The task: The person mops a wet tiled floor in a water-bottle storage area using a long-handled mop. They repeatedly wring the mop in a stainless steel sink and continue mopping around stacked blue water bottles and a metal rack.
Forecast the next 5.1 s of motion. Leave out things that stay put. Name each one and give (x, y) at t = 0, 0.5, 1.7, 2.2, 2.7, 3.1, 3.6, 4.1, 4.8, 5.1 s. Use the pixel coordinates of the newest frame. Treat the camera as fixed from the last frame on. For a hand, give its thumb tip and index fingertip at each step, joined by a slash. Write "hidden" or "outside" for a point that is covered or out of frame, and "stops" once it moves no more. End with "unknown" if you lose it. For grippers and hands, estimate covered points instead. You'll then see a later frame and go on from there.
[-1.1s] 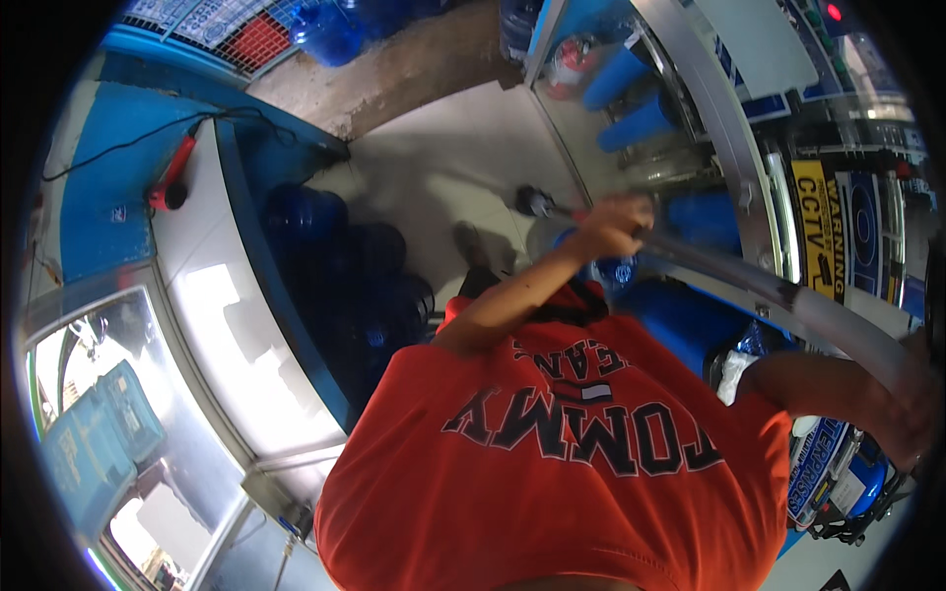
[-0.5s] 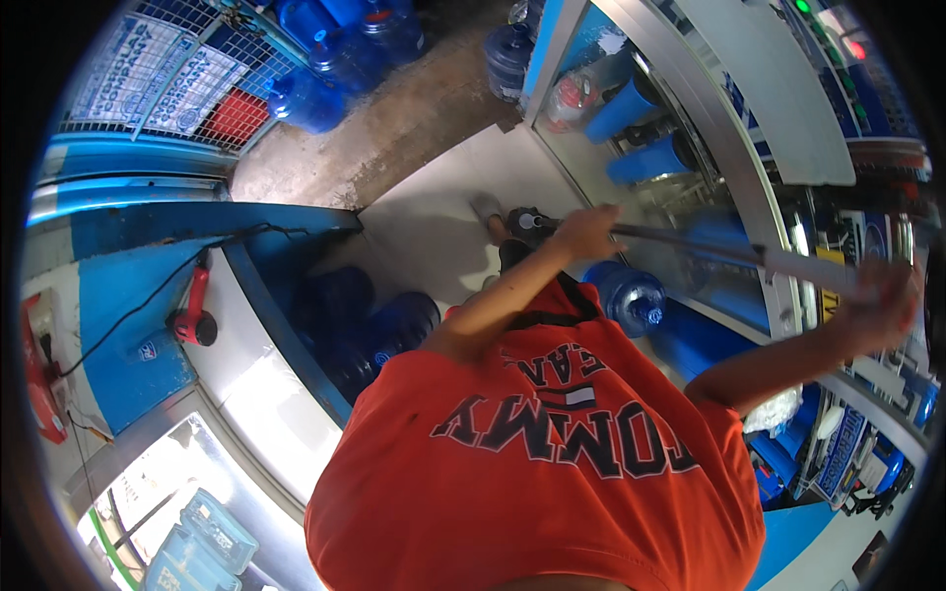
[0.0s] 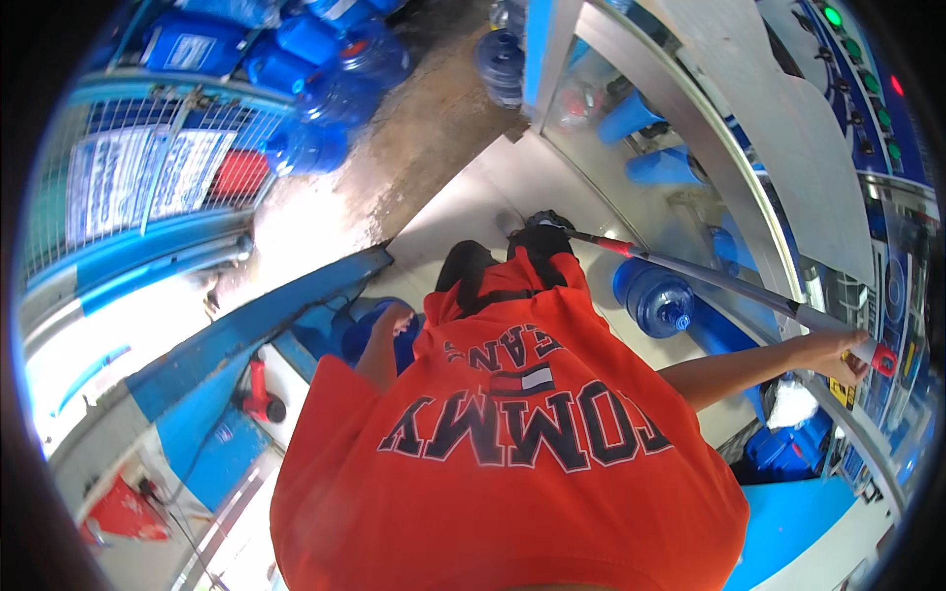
long-handled mop with grey and red handle: (692, 272) (721, 326) (691, 310) (692, 314) (703, 317) (711, 345) (707, 346) (713, 342) (710, 322) (724, 324)
left hand: (412, 310)/(412, 318) (437, 177)/(441, 181) (439, 211)/(439, 216) (409, 234)/(414, 236) (433, 207)/(434, 209) (440, 218)/(439, 223) (466, 214)/(465, 218) (468, 211)/(467, 215) (681, 224)/(690, 205) (777, 308)/(804, 279)
right hand: (864, 328)/(861, 352) (848, 417)/(845, 412) (728, 366)/(730, 341) (742, 338)/(739, 336) (759, 352)/(755, 351) (781, 380)/(769, 383) (748, 345)/(738, 347) (745, 341)/(749, 339) (769, 322)/(781, 324) (782, 311)/(797, 327)

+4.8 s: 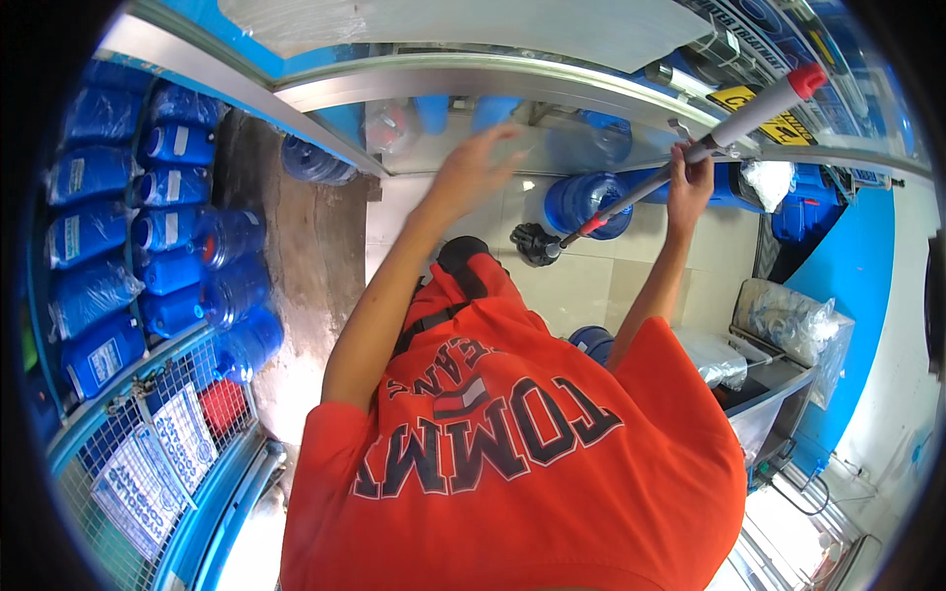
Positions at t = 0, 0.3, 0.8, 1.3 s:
left hand: (516, 161)/(511, 137) (659, 143)/(658, 92) (567, 172)/(574, 160) (206, 398)/(204, 386)
right hand: (675, 150)/(688, 141) (674, 133)/(702, 130) (656, 161)/(665, 145) (272, 330)/(255, 325)

